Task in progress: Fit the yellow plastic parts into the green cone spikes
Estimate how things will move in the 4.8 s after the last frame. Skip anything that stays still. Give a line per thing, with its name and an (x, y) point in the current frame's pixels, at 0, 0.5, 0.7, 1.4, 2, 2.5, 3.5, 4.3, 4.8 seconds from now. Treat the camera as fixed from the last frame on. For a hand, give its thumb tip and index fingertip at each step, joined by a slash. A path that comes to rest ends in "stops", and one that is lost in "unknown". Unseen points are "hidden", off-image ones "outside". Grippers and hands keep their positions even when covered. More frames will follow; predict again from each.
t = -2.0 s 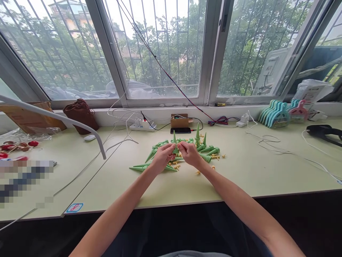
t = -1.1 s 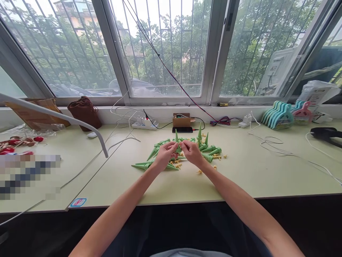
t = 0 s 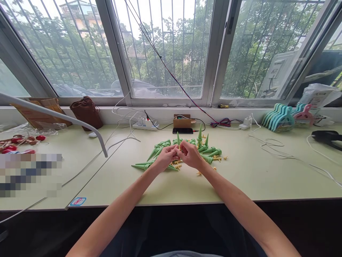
green plastic cone spike: (178, 141) (179, 141) (181, 144) (184, 161) (184, 166) stops
small yellow plastic part: hidden hidden hidden (185, 149) (180, 151) (178, 149) (180, 149) stops
left hand: (180, 147)/(183, 149) (181, 146)/(183, 149) (184, 149)/(182, 153) (184, 163)/(187, 160) (182, 152)/(183, 153) (179, 146)/(178, 148) (181, 148)/(180, 150) (182, 150)/(181, 153) (184, 153)/(182, 154)
right hand: (178, 150)/(183, 152) (178, 149)/(182, 151) (184, 140)/(188, 147) (185, 140)/(189, 148) (189, 138)/(187, 142) (185, 150)/(182, 150) (183, 153)/(180, 150) (185, 145)/(180, 144) (182, 145)/(181, 147)

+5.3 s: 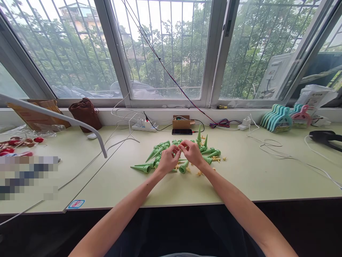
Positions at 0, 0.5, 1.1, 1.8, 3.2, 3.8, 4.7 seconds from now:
left hand: (180, 151)/(180, 153) (179, 148)/(179, 151) (178, 147)/(177, 152) (177, 146)/(177, 151) (185, 166)/(188, 164) (184, 168)/(188, 165) (181, 159)/(187, 160)

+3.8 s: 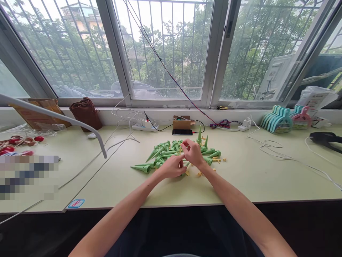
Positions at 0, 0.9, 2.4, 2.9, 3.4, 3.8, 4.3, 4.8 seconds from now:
green plastic cone spike: (184, 164) (181, 162) (174, 147) stops
left hand: (184, 168)/(188, 166) (181, 159)/(187, 160) (176, 152)/(181, 149) stops

